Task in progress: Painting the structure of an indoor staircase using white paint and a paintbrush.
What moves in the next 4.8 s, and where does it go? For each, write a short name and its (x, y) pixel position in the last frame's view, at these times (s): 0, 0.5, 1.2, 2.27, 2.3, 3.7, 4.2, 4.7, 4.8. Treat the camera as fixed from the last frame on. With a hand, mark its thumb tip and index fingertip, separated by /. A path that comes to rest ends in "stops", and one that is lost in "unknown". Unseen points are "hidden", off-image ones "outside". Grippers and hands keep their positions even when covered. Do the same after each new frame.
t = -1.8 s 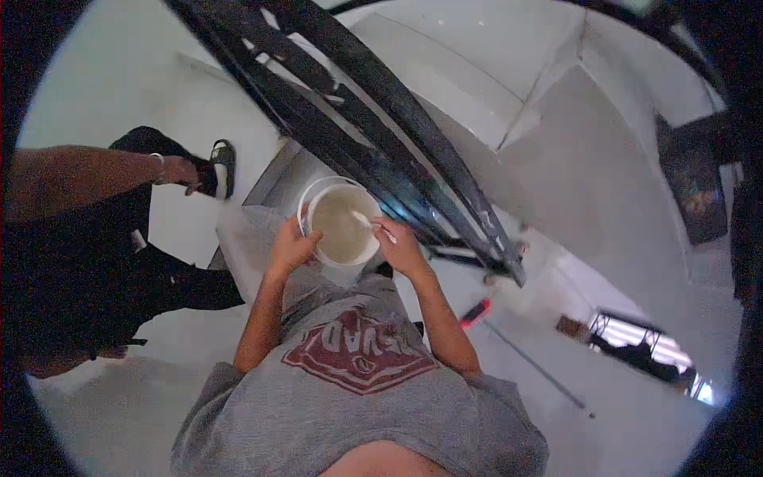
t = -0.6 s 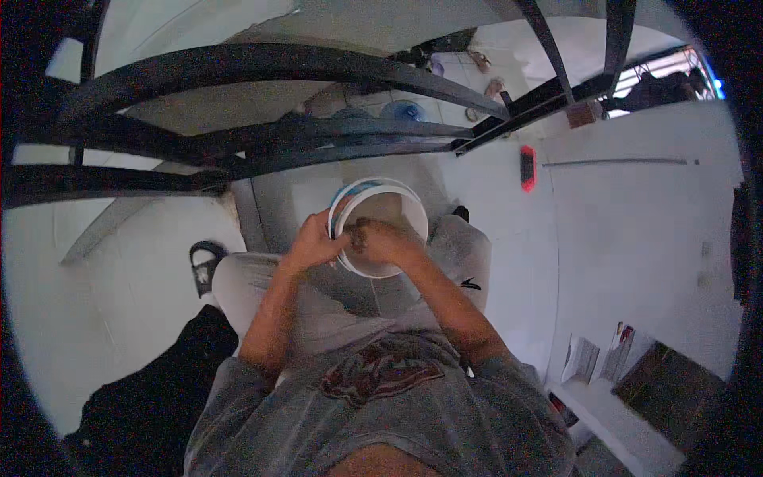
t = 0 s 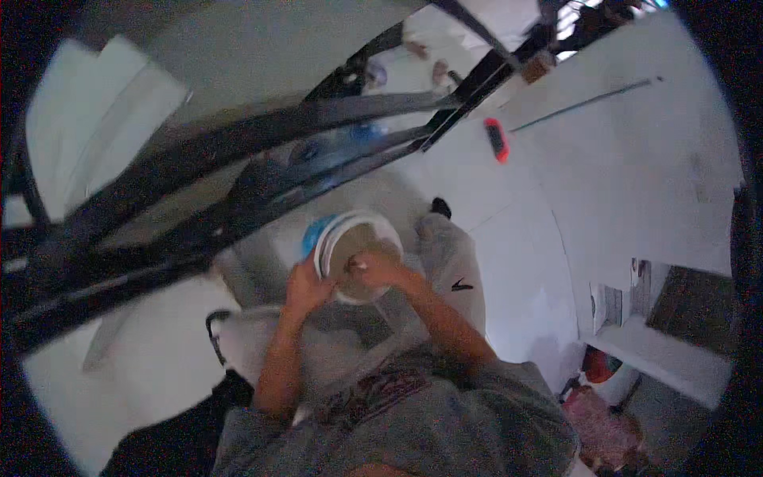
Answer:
white paint bucket with blue label: (355, 256) (338, 255) (327, 248) (325, 253) stops
white paintbrush: (355, 266) (365, 255) (374, 244) (412, 79) (407, 80) (417, 61) (397, 65) (376, 90) (416, 68)
left hand: (330, 276)/(320, 247) (329, 279)/(312, 251) (322, 269)/(301, 246) (320, 264)/(304, 241) (321, 264)/(305, 241) (324, 268)/(307, 247) (325, 269)/(309, 240) (325, 270)/(309, 248) (326, 269)/(310, 247)
right hand: (348, 274)/(346, 269) (378, 253)/(370, 253) (418, 239)/(397, 241) (442, 104)/(441, 83) (436, 107)/(432, 87) (428, 87)/(433, 60) (411, 98)/(416, 68) (400, 126)/(398, 93) (416, 106)/(420, 75)

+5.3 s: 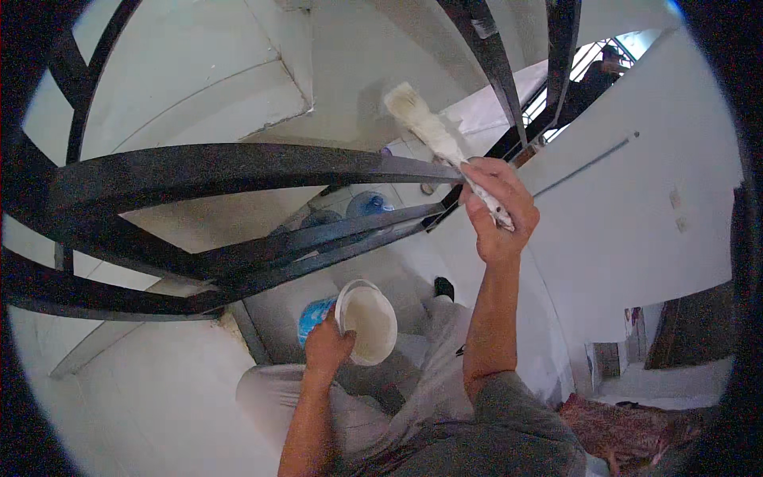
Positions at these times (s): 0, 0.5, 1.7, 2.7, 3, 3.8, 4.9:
white paint bucket with blue label: (355, 324) (354, 324) (352, 324) (372, 301) (374, 302) (306, 346) (322, 353)
white paintbrush: (444, 148) (421, 156) (407, 155) (401, 323) (405, 317) (329, 373) (334, 379)
left hand: (352, 334)/(336, 307) (349, 336)/(333, 308) (349, 335)/(333, 307) (347, 313)/(339, 286) (349, 312)/(342, 284) (286, 359)/(278, 330) (297, 369)/(283, 335)
right hand: (470, 191)/(469, 165) (433, 182)/(429, 158) (437, 190)/(428, 166) (407, 336)/(406, 326) (408, 329)/(407, 318) (335, 383)/(334, 372) (412, 398)/(414, 396)

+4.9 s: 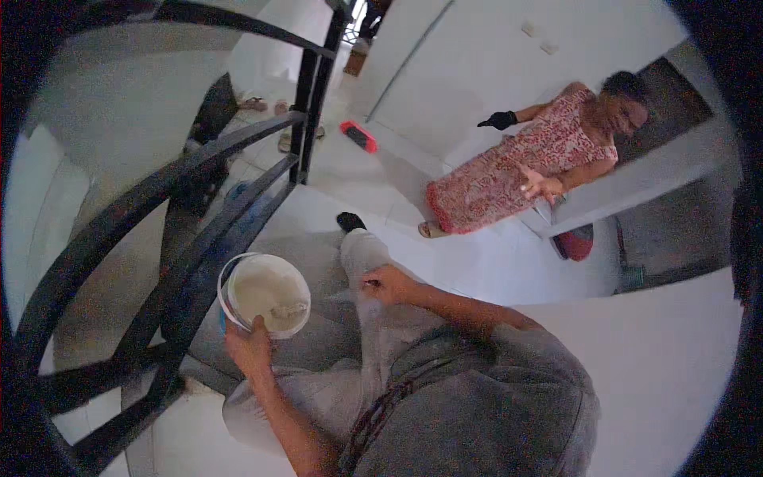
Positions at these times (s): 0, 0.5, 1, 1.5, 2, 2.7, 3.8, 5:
white paint bucket with blue label: (266, 297) (270, 311) (270, 302) (278, 294) (277, 292) (280, 314) (293, 272) (303, 241)
white paintbrush: (288, 310) (301, 324) (295, 316) (302, 312) (304, 306) (310, 324) (325, 248) (322, 206)
left hand: (258, 322)/(232, 304) (276, 327)/(243, 315) (274, 324)/(244, 313) (275, 318)/(245, 304) (271, 314)/(244, 299) (281, 330)/(256, 320) (301, 307)/(263, 315) (321, 270)/(274, 295)
right hand: (362, 290)/(364, 288) (344, 306)/(343, 304) (324, 294)/(335, 303) (325, 290)/(335, 297) (361, 270)/(367, 276) (374, 275)/(373, 280) (347, 77)/(342, 84) (341, 126)/(345, 136)

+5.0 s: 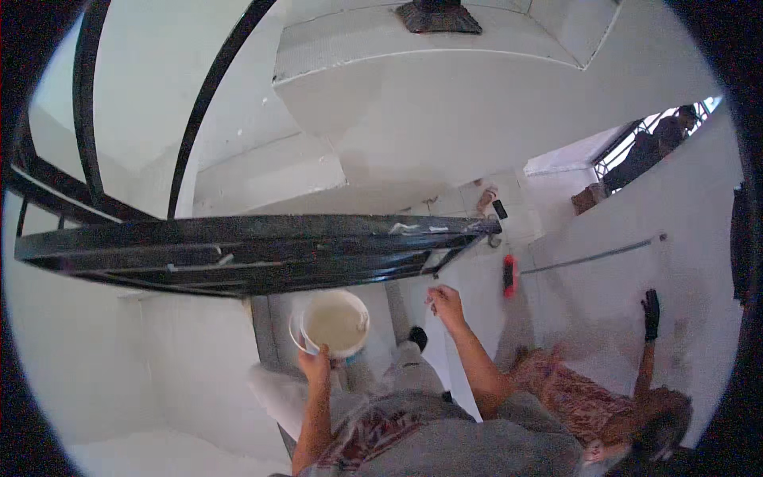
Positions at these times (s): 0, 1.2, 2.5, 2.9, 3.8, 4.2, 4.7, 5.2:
white paint bucket with blue label: (334, 326) (315, 335) (253, 363) (256, 357) (276, 350) (278, 347) (278, 341) (276, 339)
white paintbrush: (361, 322) (334, 349) (285, 366) (277, 372) (289, 348) (290, 343) (299, 331) (298, 332)
left hand: (322, 343)/(300, 328) (303, 339)/(302, 324) (258, 366)/(254, 345) (257, 356)/(256, 339) (274, 353)/(270, 334) (270, 349)/(268, 330) (266, 345)/(262, 326) (265, 343)/(262, 330)
right hand: (430, 290)/(428, 297) (342, 342)/(348, 342) (280, 367)/(293, 368) (274, 374)/(280, 367) (285, 352)/(292, 347) (285, 346)/(295, 342) (304, 325)/(310, 328) (301, 331)/(303, 328)

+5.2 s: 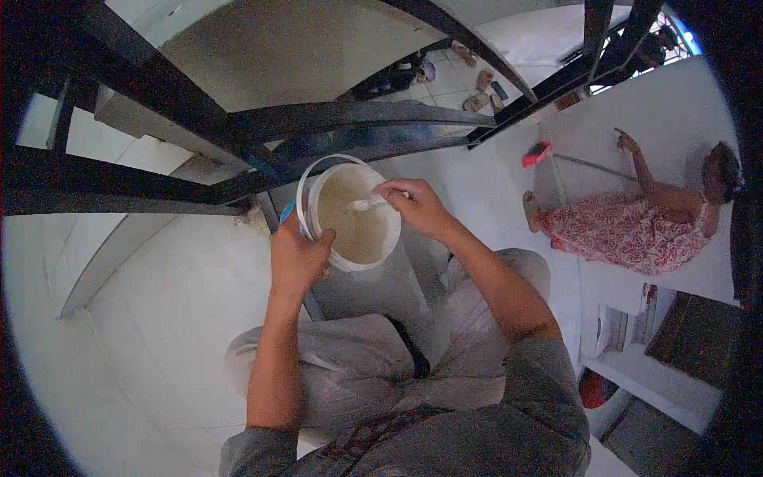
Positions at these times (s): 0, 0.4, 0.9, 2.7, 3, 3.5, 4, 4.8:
white paint bucket with blue label: (349, 217) (348, 220) (352, 222) (326, 206) (340, 205) (331, 208) (347, 208) (343, 219)
white paintbrush: (374, 202) (372, 213) (372, 222) (352, 206) (357, 200) (354, 202) (357, 208) (361, 224)
right hand: (384, 195)/(380, 192) (372, 212)/(371, 212) (368, 227)/(369, 220) (353, 221)/(353, 209) (356, 207)/(359, 195) (356, 209)/(355, 193) (356, 213)/(357, 199) (363, 233)/(365, 222)

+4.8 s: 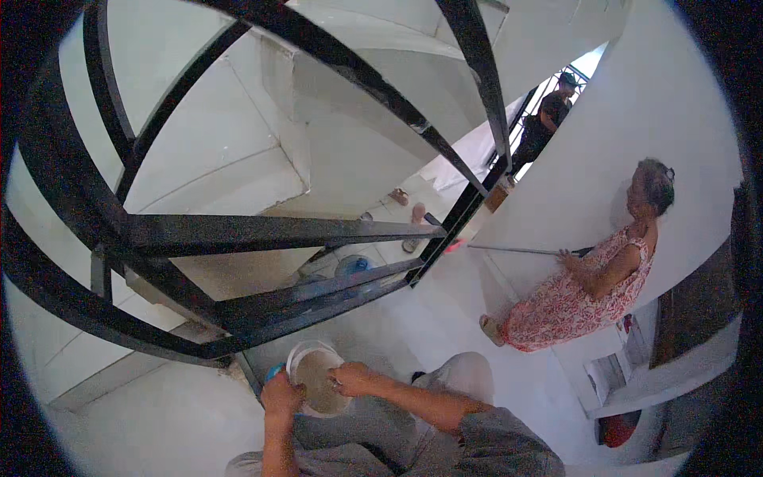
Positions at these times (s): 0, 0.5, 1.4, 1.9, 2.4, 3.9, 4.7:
white paint bucket with blue label: (316, 380) (321, 380) (327, 358) (330, 355) (324, 362) (334, 342) (341, 339)
white paintbrush: (333, 382) (343, 382) (355, 354) (357, 356) (354, 372) (354, 336) (367, 326)
left hand: (301, 389)/(287, 374) (307, 390)/(294, 375) (316, 370)/(299, 348) (322, 365)/(308, 343) (318, 370)/(303, 354) (320, 353)/(307, 340) (323, 355)/(308, 332)
right hand: (336, 389)/(336, 379) (344, 385)/(346, 377) (354, 350)/(351, 352) (353, 358)/(355, 359) (353, 376)/(357, 370) (374, 326)/(364, 332) (388, 314)/(385, 319)

